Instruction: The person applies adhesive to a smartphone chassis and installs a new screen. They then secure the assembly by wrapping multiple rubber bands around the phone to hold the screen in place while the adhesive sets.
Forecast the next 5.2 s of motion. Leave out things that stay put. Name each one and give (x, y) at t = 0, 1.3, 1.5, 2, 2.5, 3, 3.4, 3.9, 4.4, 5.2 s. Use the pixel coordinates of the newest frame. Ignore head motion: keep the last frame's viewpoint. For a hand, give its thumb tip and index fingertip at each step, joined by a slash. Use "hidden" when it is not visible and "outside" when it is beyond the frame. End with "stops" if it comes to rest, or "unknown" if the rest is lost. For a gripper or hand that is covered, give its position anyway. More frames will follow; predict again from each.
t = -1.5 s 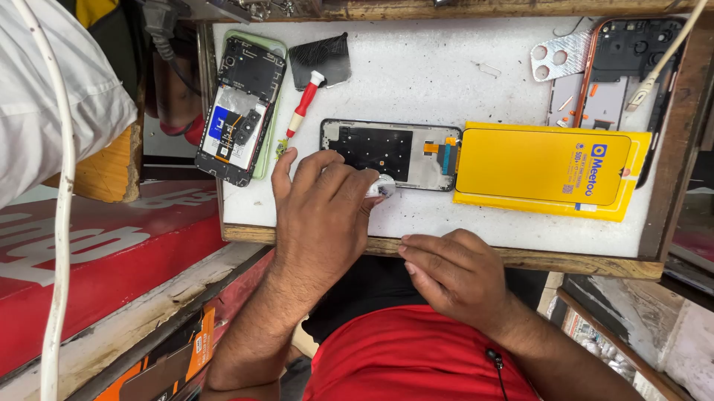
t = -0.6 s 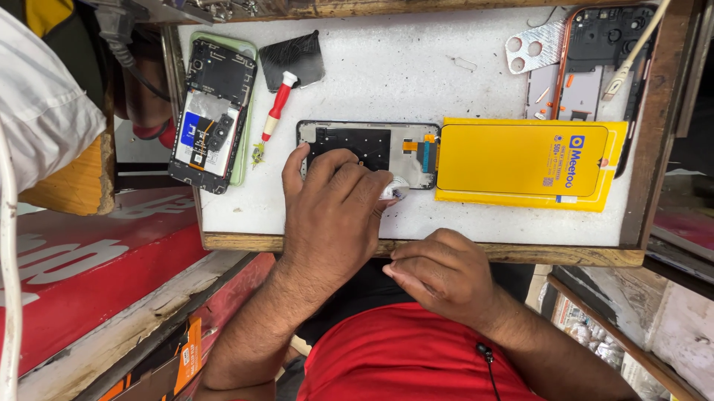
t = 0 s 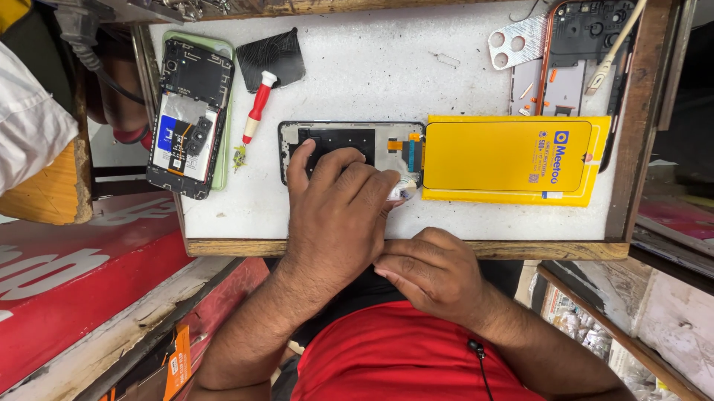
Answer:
glue tube with green nozzle: (403, 188) (347, 207) (350, 197) (354, 189) (354, 189) (354, 189) (358, 211) (369, 235) (385, 189) (407, 144)
replacement phone screen: (508, 156) (514, 159) (519, 155) (502, 166) (494, 122) (421, 47) (420, 54) (400, 69) (374, 83) (410, 47)
left hand: (392, 196)/(392, 174) (337, 215)/(320, 194) (330, 209)/(300, 182) (510, 226)/(518, 198) (451, 160)/(445, 141) (336, 182)/(316, 174) (342, 226)/(326, 208) (347, 226)/(372, 215) (389, 202)/(377, 177) (406, 168)/(400, 137)
right hand: (378, 273)/(380, 262) (547, 200)/(555, 130) (552, 199)/(566, 132) (564, 192)/(599, 117) (522, 134)/outside (432, 59)/(419, 28) (428, 57)/(417, 36) (419, 76)/(408, 59) (406, 93)/(395, 68) (427, 60)/(417, 42)

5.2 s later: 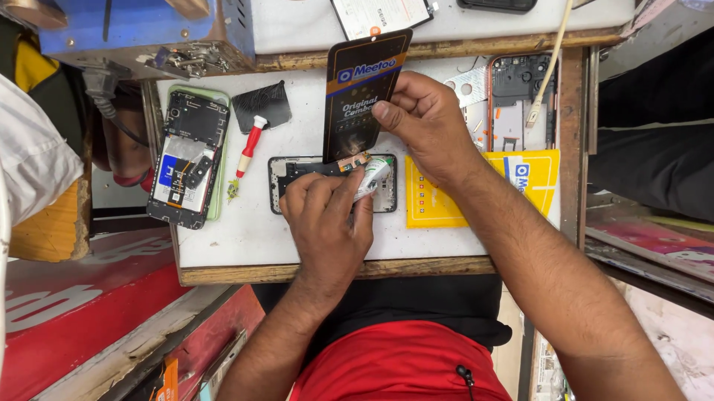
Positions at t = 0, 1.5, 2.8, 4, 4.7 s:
glue tube with green nozzle: (373, 177) (380, 210) (375, 223) (372, 175) (371, 181)
left hand: (368, 195)/(360, 169) (370, 227)/(371, 204) (366, 236)/(361, 213) (364, 192)/(361, 166) (361, 198)/(359, 172)

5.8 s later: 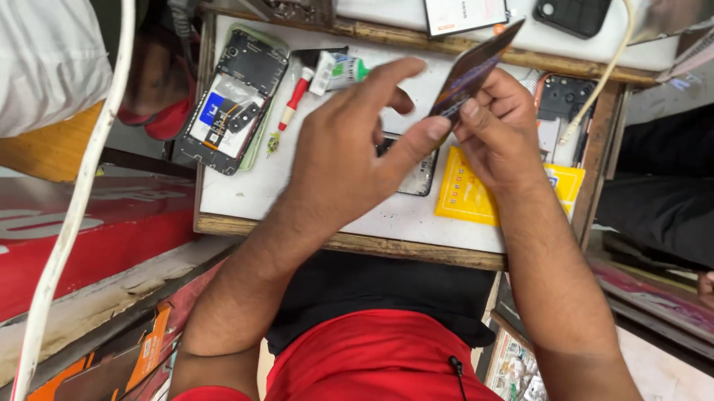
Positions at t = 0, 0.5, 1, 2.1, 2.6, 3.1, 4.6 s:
replacement phone screen: (474, 72) (488, 116) (505, 190) (474, 187) (470, 185) stops
left hand: (429, 125)/(408, 70) (469, 163)/(458, 142) (410, 158)/(417, 154) (402, 185)/(408, 172) (414, 173)/(414, 155) (415, 172)/(413, 157) (410, 167)/(411, 156)
right hand: (467, 105)/(460, 88) (440, 174)/(516, 83) (455, 217)/(510, 140) (437, 216)/(483, 138) (436, 216)/(477, 133) stops

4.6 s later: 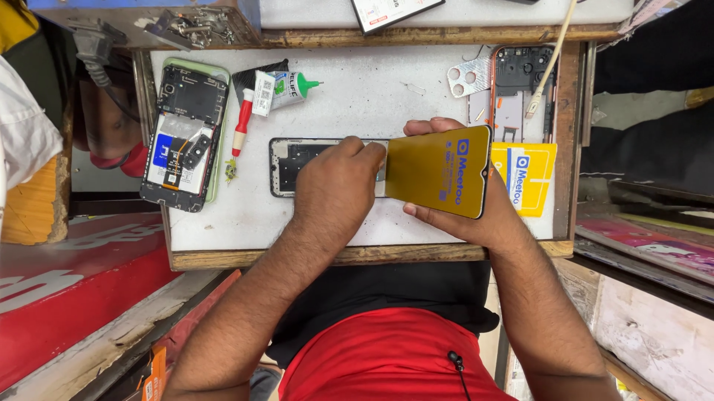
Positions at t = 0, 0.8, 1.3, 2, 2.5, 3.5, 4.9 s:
replacement phone screen: (437, 170) (439, 168) (444, 168) (463, 167) (452, 149) (333, 207) (340, 194)
left hand: (376, 164)/(377, 152) (376, 161)/(372, 150) (374, 157)/(375, 148) (84, 263)/(54, 270) (116, 226)/(79, 222) (255, 261)/(235, 239) (330, 237)/(334, 192)
right hand: (405, 210)/(432, 121) (405, 211)/(434, 121) (409, 209)/(439, 120) (422, 215)/(452, 109) (421, 204)/(445, 90) (365, 241)/(322, 156) (402, 239)/(398, 199)

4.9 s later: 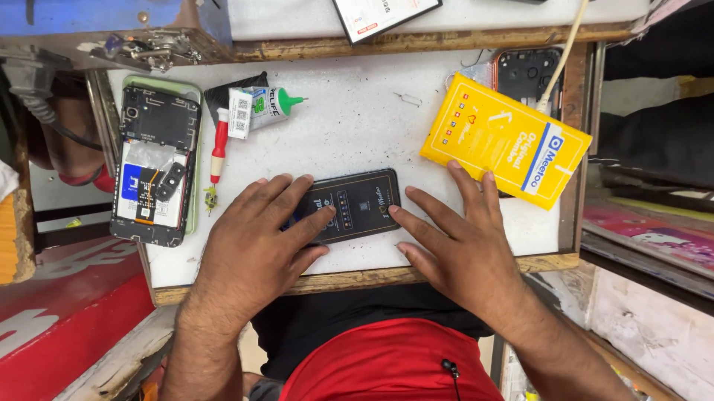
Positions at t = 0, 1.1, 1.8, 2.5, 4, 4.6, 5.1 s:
left hand: (327, 256)/(329, 209) (329, 253)/(333, 209) (244, 263)/(252, 233) (233, 218)/(214, 192) outside outside (360, 209)/(359, 158)
right hand: (402, 252)/(396, 212) (397, 249)/(389, 211) (416, 237)/(394, 208) (411, 237)/(393, 208) (398, 230)/(386, 200) (399, 228)/(386, 197) (392, 230)/(379, 201)

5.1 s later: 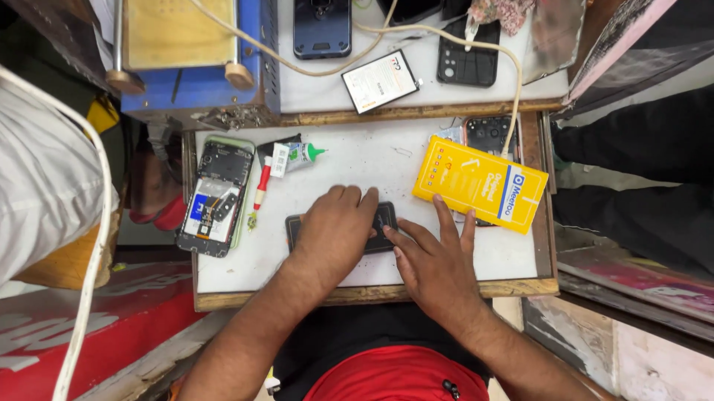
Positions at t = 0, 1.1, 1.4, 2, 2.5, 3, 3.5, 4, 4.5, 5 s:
replacement phone screen: (346, 229) (378, 271) (377, 269) (355, 272) (334, 277) (310, 265) (319, 266) (341, 258) (382, 289) (300, 159)
bare phone chassis: hidden (380, 264) (381, 262) (357, 264) (336, 267) (310, 265) (319, 266) (341, 258) (385, 289) (303, 159)
pink rubber band: hidden hidden hidden hidden hidden hidden hidden (465, 148) (431, 246) (299, 165)
left hand: (372, 237)/(371, 195) (367, 274)/(355, 253) (276, 244)/(265, 237) (357, 280)/(346, 265) (340, 277)/(331, 263) (311, 243)/(309, 236) (322, 245)/(320, 240) (342, 237)/(347, 211) (379, 257)/(389, 245) (236, 121)/(251, 96)
right hand: (398, 257)/(387, 230) (404, 279)/(403, 251) (405, 273)/(404, 249) (374, 277)/(369, 250) (353, 273)/(344, 248) (554, 61)/(563, 52) (531, 7)/(528, 6) (469, 154)/(467, 150) (439, 241)/(436, 241) (457, 292)/(445, 298)

